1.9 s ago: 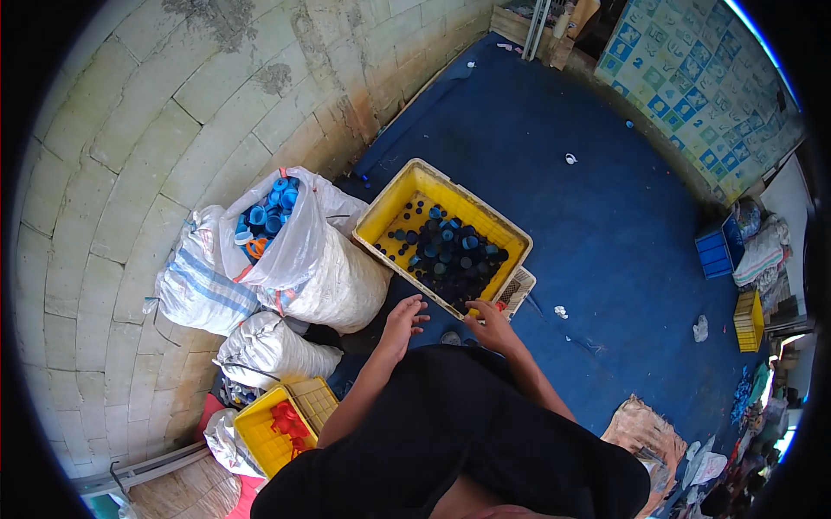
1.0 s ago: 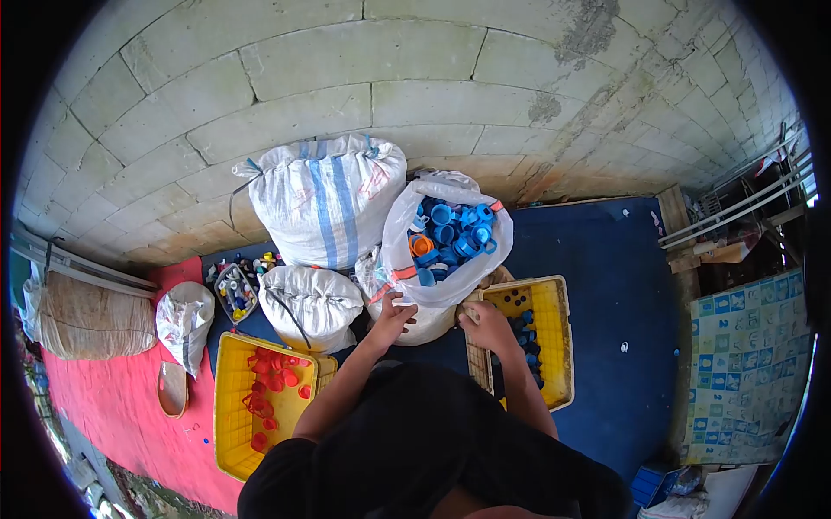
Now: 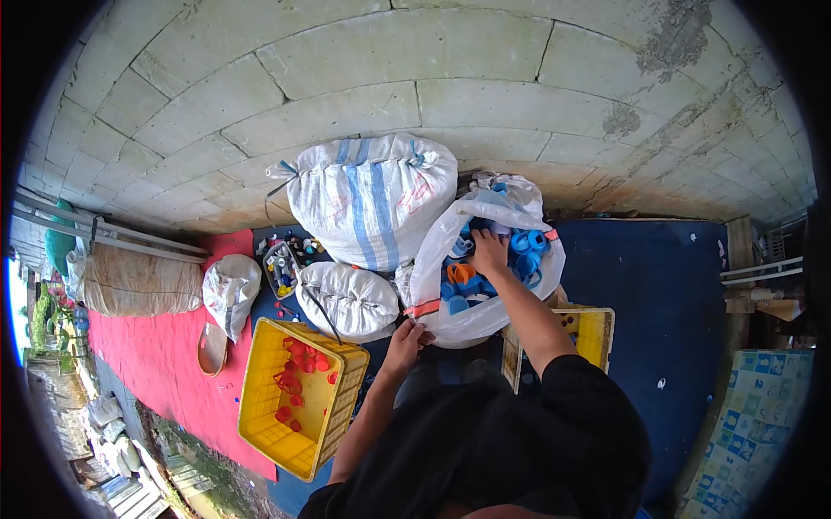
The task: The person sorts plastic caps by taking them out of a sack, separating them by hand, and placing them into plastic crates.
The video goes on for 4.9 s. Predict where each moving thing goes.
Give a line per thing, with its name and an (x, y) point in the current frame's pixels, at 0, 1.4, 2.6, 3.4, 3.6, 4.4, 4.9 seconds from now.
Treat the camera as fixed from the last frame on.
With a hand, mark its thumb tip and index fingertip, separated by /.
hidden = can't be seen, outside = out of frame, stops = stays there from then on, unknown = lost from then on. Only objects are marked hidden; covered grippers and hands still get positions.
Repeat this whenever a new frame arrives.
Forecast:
pale blue round lid: hidden hidden hidden hidden hidden (481, 250) (467, 291)
left hand: (421, 324)/(427, 329) (431, 323)/(434, 325) (453, 286)/(453, 280) (449, 256)/(451, 233) (446, 253)/(446, 224) (451, 255)/(445, 225) (454, 307)/(458, 272)
right hand: (470, 256)/(475, 231) (458, 251)/(460, 245) (479, 255)/(474, 248) (456, 251)/(457, 227) (455, 248)/(463, 211) (484, 262)/(480, 244) (473, 301)/(471, 280)

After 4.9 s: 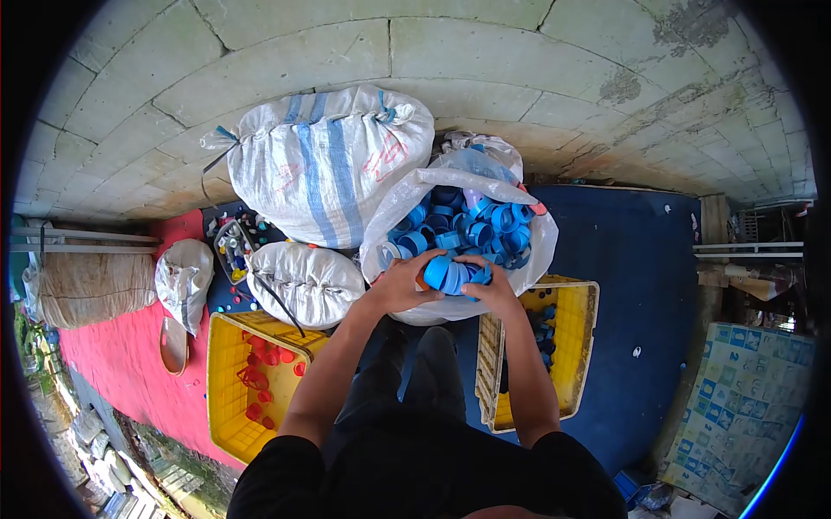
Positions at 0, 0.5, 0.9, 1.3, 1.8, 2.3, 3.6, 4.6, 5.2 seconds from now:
orange cap with loop handle: (429, 268) (429, 268) (429, 268) (429, 268) (429, 268) (429, 268) (429, 268) (432, 253) (434, 224)
bright blue cap: (436, 271) (426, 276) (425, 282) (412, 264) (391, 259) (399, 250) (384, 289) stops
pale blue round lid: (456, 278) (446, 275) (454, 258) (461, 242) (468, 230) (480, 260) (383, 319) (355, 317) (346, 317)
left hand: (441, 299)/(443, 255) (442, 298)/(426, 261) (439, 306)/(426, 266) (430, 280)/(420, 253) (401, 271)/(396, 249) (413, 272)/(391, 233) (381, 329)/(379, 302) (350, 314)/(359, 301) (339, 314)/(349, 302)
right hand: (465, 291)/(459, 264) (454, 288)/(459, 266) (447, 282)/(447, 284) (468, 250)/(464, 244) (474, 236)/(475, 224) (487, 265)/(488, 246) (411, 315)/(419, 305) (438, 275)/(442, 248) (461, 275)/(468, 262)

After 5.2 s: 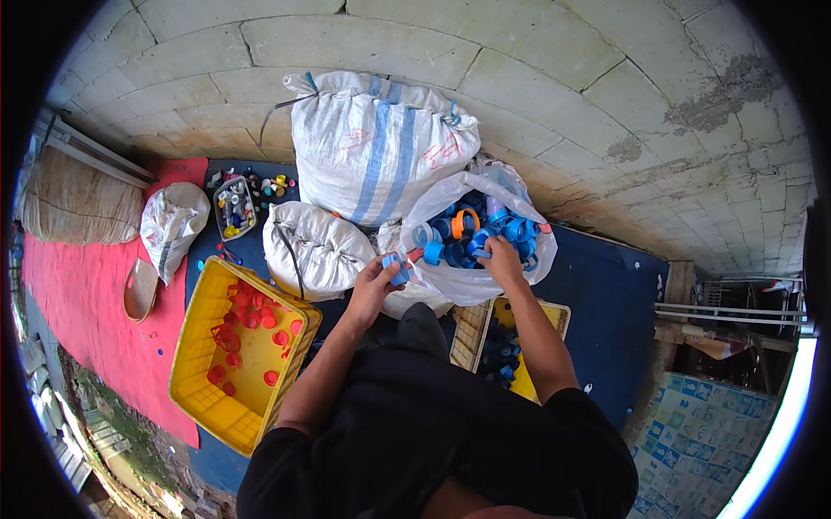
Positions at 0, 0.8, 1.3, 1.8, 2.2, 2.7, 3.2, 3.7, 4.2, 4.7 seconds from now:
pale blue round lid: (395, 269) (443, 259) (452, 266) hidden hidden hidden (469, 293) (513, 375) (513, 429) (556, 437)
pale blue spout cap: (478, 250) (479, 259) (486, 257) (503, 260) (516, 262) (514, 273) (481, 297) (526, 378) (520, 436) (561, 456)
left hand: (393, 263)/(399, 257) (465, 260)/(457, 258) (469, 257)/(469, 252) (470, 258)/(472, 245) (464, 235)/(465, 220) (478, 226)/(475, 231) (475, 281)/(482, 278) (521, 387)/(523, 363) (523, 430)/(520, 423) (566, 440)/(560, 430)
right hand: (481, 263)/(490, 252) (485, 260)/(488, 251) (502, 256)/(498, 248) (481, 259)/(497, 239) (519, 264)/(514, 250) (516, 281)/(518, 261) (472, 318)/(490, 283) (520, 396)/(533, 365) (517, 447)/(520, 430) (558, 460)/(564, 451)

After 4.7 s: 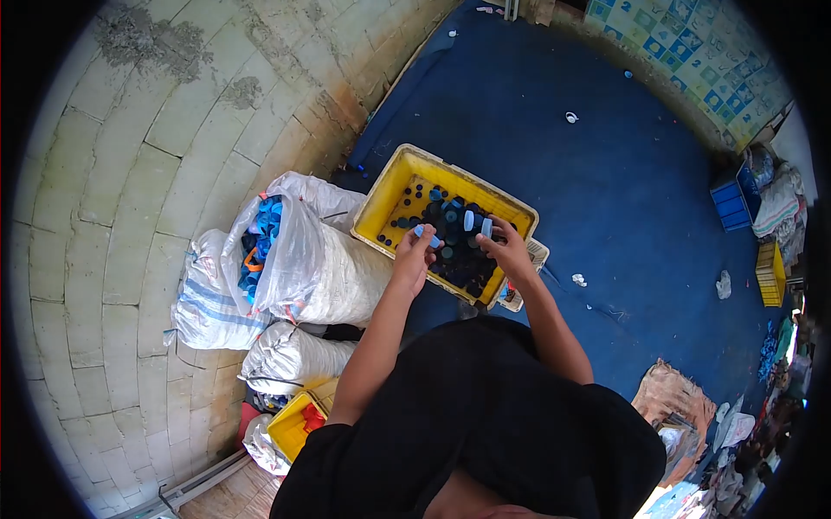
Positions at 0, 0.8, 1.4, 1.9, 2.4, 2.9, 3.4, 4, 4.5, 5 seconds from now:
pale blue round lid: (427, 236) (477, 235) hidden hidden hidden hidden hidden hidden hidden hidden
pale blue spout cap: (487, 227) (501, 260) hidden hidden hidden hidden hidden hidden hidden hidden
dark blue cap with strap: hidden hidden hidden hidden hidden hidden hidden (234, 229) (235, 257) (237, 272)
left hand: (426, 227)/(427, 226) (442, 250)/(442, 250) (428, 270)/(437, 269) (372, 280)/(382, 279) (264, 294)/(276, 289) (235, 332)/(243, 326) (253, 341)/(258, 336) (232, 308)/(240, 304) (228, 259)/(231, 254) (240, 272)/(244, 273)
right hand: (478, 237)/(490, 216) (496, 273)/(509, 264) (479, 269)/(483, 248) (405, 285)/(405, 270) (288, 286)/(286, 274) (231, 277)/(230, 273) (252, 250)/(249, 246) (235, 231)/(235, 225) (244, 253)/(242, 248) (238, 261)/(227, 260)

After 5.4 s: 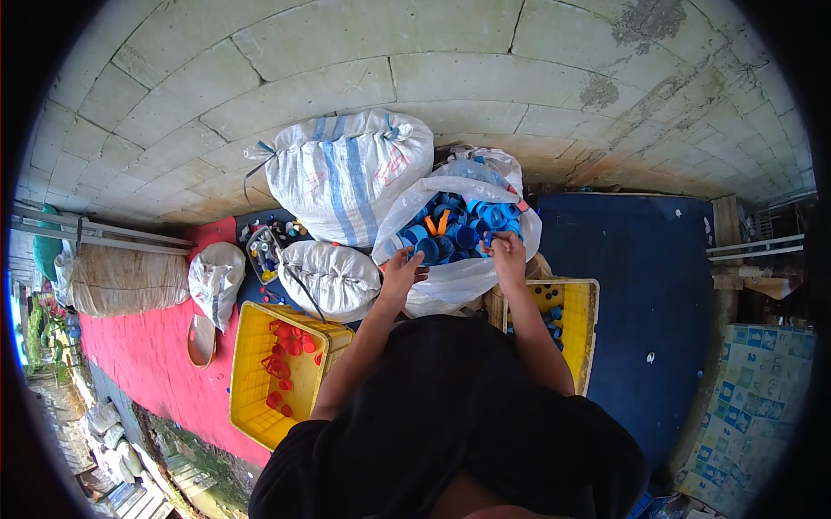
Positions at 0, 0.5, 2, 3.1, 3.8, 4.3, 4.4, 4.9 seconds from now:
dark blue cap with strap: (491, 240) (450, 254) hidden hidden hidden hidden hidden hidden
small blue cap: hidden hidden (366, 276) (413, 271) (370, 270) (379, 271) (380, 271) (389, 276)
left hand: (419, 252)/(413, 248) (444, 272)/(436, 245) (371, 279)/(366, 270) (414, 276)/(419, 267) (371, 270)/(380, 270) (382, 271)/(388, 271) (383, 270)/(389, 270) (391, 274)/(396, 275)
right hand: (493, 237)/(492, 234) (458, 257)/(456, 252) (456, 197)/(461, 193) (419, 290)/(421, 283) (448, 223)/(447, 223) (444, 228)/(439, 213) (441, 215)/(447, 203) (439, 194)/(439, 178)

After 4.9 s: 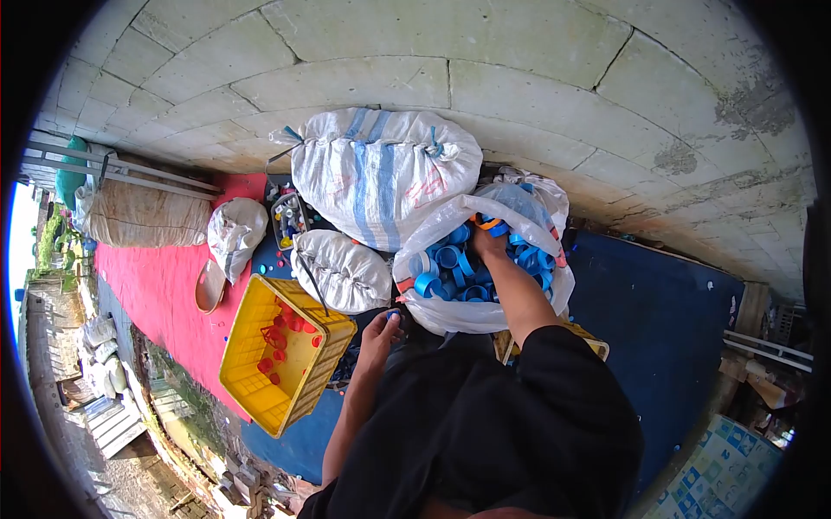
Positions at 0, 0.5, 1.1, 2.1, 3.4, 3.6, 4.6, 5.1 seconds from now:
small blue cap: (393, 314) (395, 305) (403, 288) (418, 278) (397, 308) (399, 303) hidden hidden
navy blue cap: hidden hidden hidden hidden hidden (494, 220) (477, 339) (477, 352)
left hand: (395, 314)/(401, 313) (397, 306)/(405, 304) (404, 290)/(414, 286) (424, 280)/(427, 275) (402, 309)/(405, 305) (401, 302)/(406, 298) (476, 348)/(478, 327) (473, 373)/(477, 348)
right hand: (473, 224)/(478, 205) (499, 242)/(505, 236) (501, 254)/(504, 236) (498, 249)/(503, 242) (495, 206)/(494, 193) (497, 228)/(498, 217) (483, 354)/(481, 343) (497, 358)/(494, 330)

